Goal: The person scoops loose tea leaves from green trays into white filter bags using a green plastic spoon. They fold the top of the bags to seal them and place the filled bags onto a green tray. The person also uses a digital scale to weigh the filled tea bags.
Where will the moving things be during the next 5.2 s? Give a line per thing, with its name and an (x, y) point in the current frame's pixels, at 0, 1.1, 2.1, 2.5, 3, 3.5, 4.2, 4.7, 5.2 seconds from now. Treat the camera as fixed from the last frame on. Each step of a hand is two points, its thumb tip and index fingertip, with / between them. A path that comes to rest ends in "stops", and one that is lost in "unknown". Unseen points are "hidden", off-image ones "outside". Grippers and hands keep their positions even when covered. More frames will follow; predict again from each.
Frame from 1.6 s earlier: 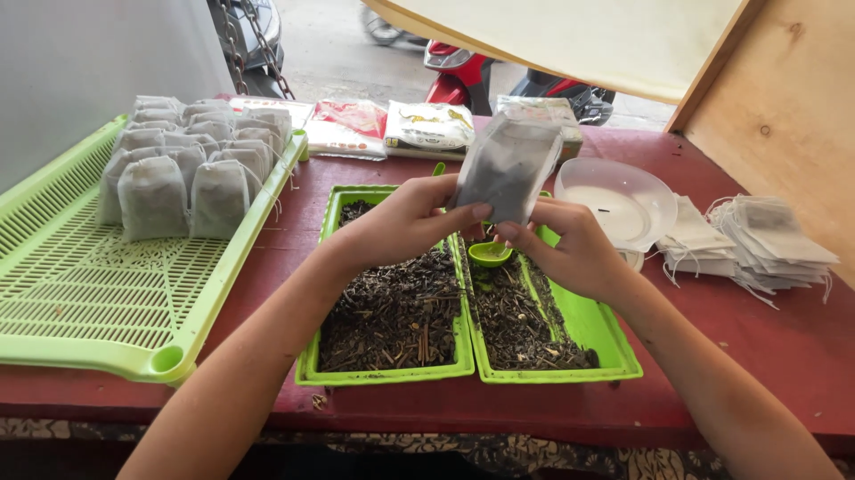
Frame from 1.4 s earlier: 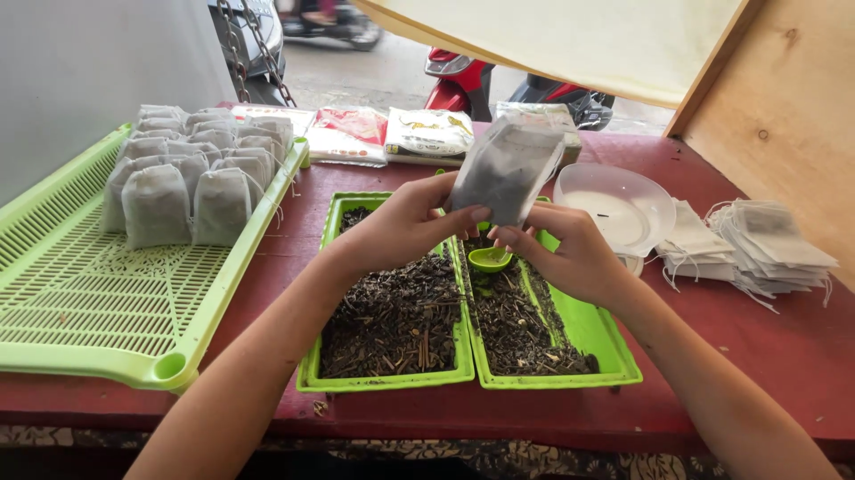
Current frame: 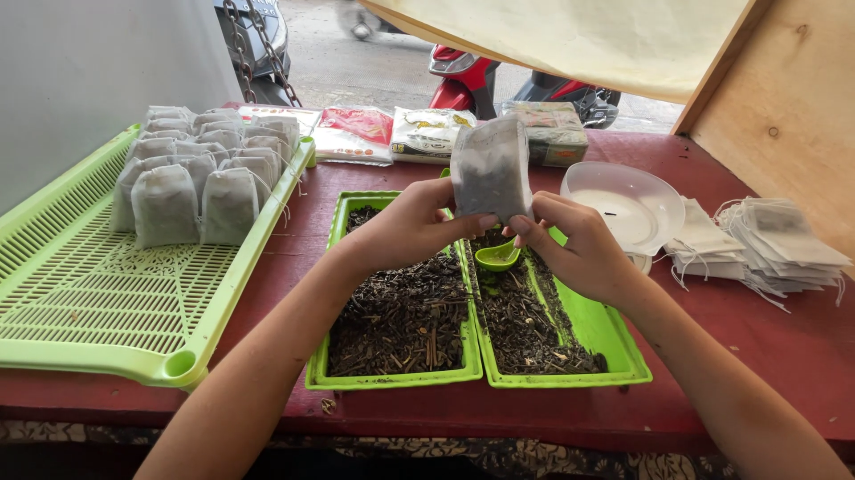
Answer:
filled white tea bag: (490, 171) (506, 183) (499, 196) (502, 204) (501, 204) (496, 204) (500, 220) stops
left hand: (494, 220)/(490, 215) (497, 214)/(491, 208) (488, 203)/(478, 198) (493, 215)/(481, 208) (502, 235)/(493, 212) (502, 233)/(498, 212) (500, 244)/(497, 232) (498, 227)/(491, 221) (499, 225)/(487, 222)

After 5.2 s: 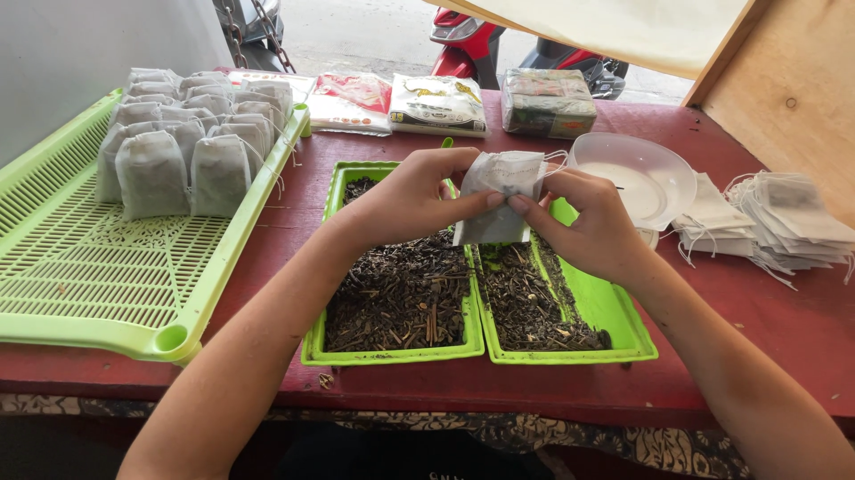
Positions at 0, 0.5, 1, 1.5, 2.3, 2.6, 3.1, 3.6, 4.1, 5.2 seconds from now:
filled white tea bag: (500, 196) (500, 177) (347, 112) (143, 103) (82, 105) (81, 121) (93, 161) (95, 184) (102, 177) (108, 177)
left hand: (503, 196)/(490, 192) (503, 173)/(496, 173) (339, 118)/(309, 104) (72, 106)/(93, 121) (115, 166)/(122, 175) (105, 162)/(122, 172) (69, 154)/(64, 149) (82, 183)/(78, 165) (87, 185)/(89, 191) (103, 194)/(82, 199)
right hand: (515, 200)/(537, 208) (505, 178)/(517, 182) (364, 125)/(362, 107) (171, 103)/(177, 98) (97, 107)/(105, 103) (120, 140)/(127, 125) (107, 150)/(96, 125) (97, 164)/(117, 154) (116, 131)/(105, 136) (156, 171)/(169, 159)

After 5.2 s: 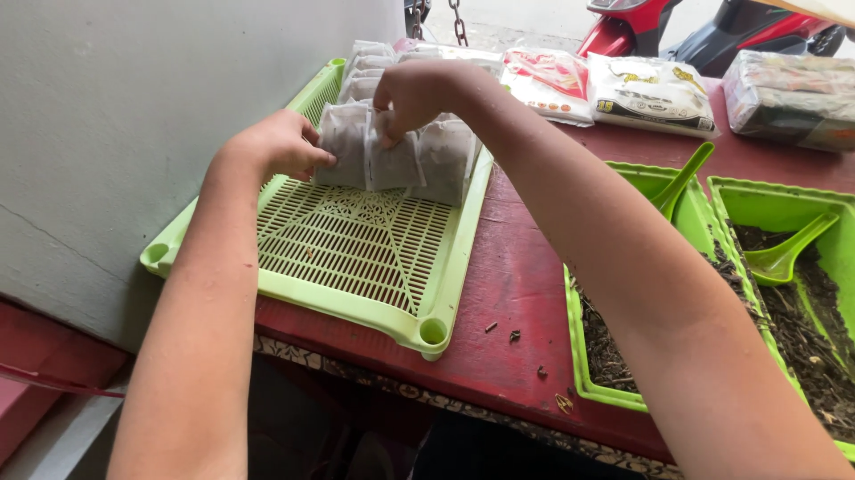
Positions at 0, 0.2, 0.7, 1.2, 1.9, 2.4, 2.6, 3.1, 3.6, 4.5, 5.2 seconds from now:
green plastic spoon: (671, 195) (671, 195) (671, 195) (671, 195) (671, 195) (671, 195) (671, 195) (701, 215) (692, 217) (761, 245) (835, 349)
left hand: (334, 162)/(318, 165) (335, 162)/(320, 164) (342, 161)/(323, 145) (393, 135)/(338, 71) (846, 127)/(821, 89) (722, 175)/(722, 145) (704, 169)/(718, 129) (714, 186)/(729, 135) (692, 201)/(743, 140) (777, 231)/(765, 218) (660, 110)/(667, 126)
right hand: (384, 145)/(393, 133) (380, 130)/(382, 125) (414, 127)/(401, 107) (755, 208)/(724, 191) outside (808, 250)/(798, 242) (788, 254)/(772, 227) (830, 221)/(827, 212) (832, 221)/(824, 209) (781, 222)/(762, 172) (835, 357)/(807, 337)

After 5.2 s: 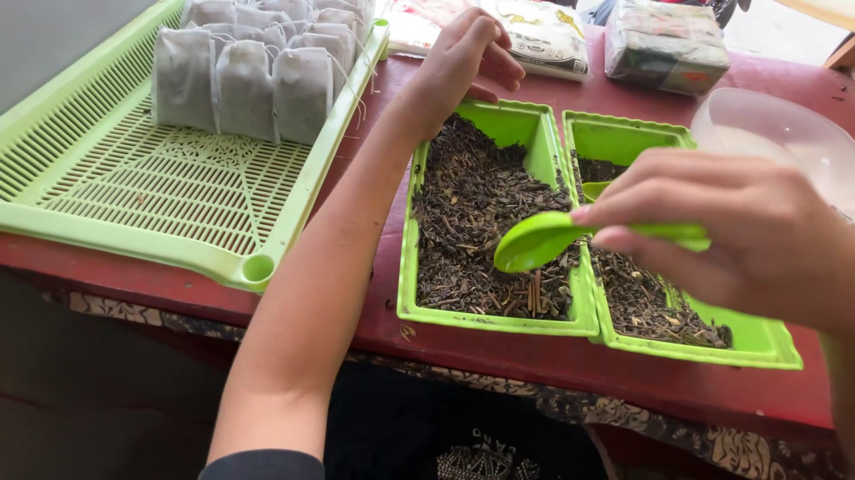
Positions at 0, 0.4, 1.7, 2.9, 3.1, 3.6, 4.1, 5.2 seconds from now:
green plastic spoon: (568, 229) (540, 209) (543, 143) (544, 177) (554, 208) (544, 254) (531, 215) (541, 105)
left hand: (493, 28)/(508, 49) (488, 28)/(511, 46) (504, 41)/(529, 73) (508, 47)/(530, 76) stops
right hand: (602, 250)/(582, 234) (559, 224)/(548, 207) (563, 148)/(539, 139) (591, 188)/(551, 170) (610, 229)/(566, 202) (595, 303)/(552, 255) (577, 235)/(535, 210) (581, 128)/(558, 95)

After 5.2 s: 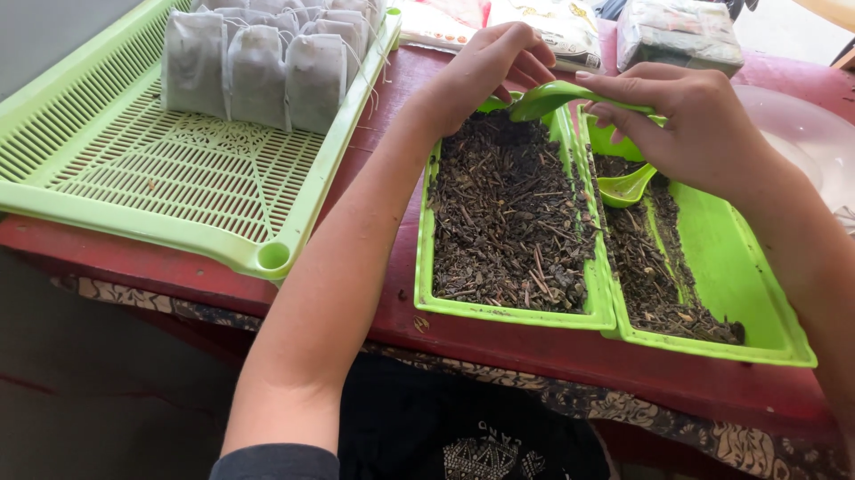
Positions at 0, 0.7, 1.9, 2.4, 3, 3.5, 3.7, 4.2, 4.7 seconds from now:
green plastic spoon: (558, 95) (554, 141) (574, 156) (574, 161) (573, 158) (568, 146) (569, 143) (570, 136) (553, 119)
right hand: (598, 118)/(577, 85) (585, 151)/(558, 138) (591, 139)/(569, 150) (589, 136)/(569, 153) (595, 132)/(569, 148) (606, 117)/(578, 131) (606, 116)/(578, 130) (603, 112)/(577, 124) (615, 110)/(587, 109)

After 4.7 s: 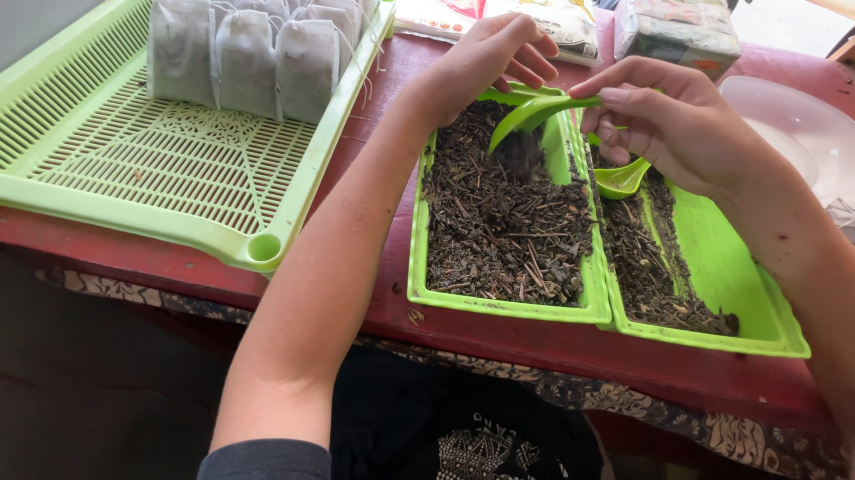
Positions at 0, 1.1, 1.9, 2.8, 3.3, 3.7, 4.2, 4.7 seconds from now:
green plastic spoon: (544, 108) (545, 88) (547, 124) (554, 151) (566, 139) (566, 121) (560, 112) (544, 103)
right hand: (606, 99)/(578, 97) (582, 116)/(559, 78) (569, 134)/(546, 116) (577, 120)/(546, 145) (591, 98)/(565, 129) (604, 81)/(570, 105) (611, 82)/(571, 97) (608, 98)/(572, 88)

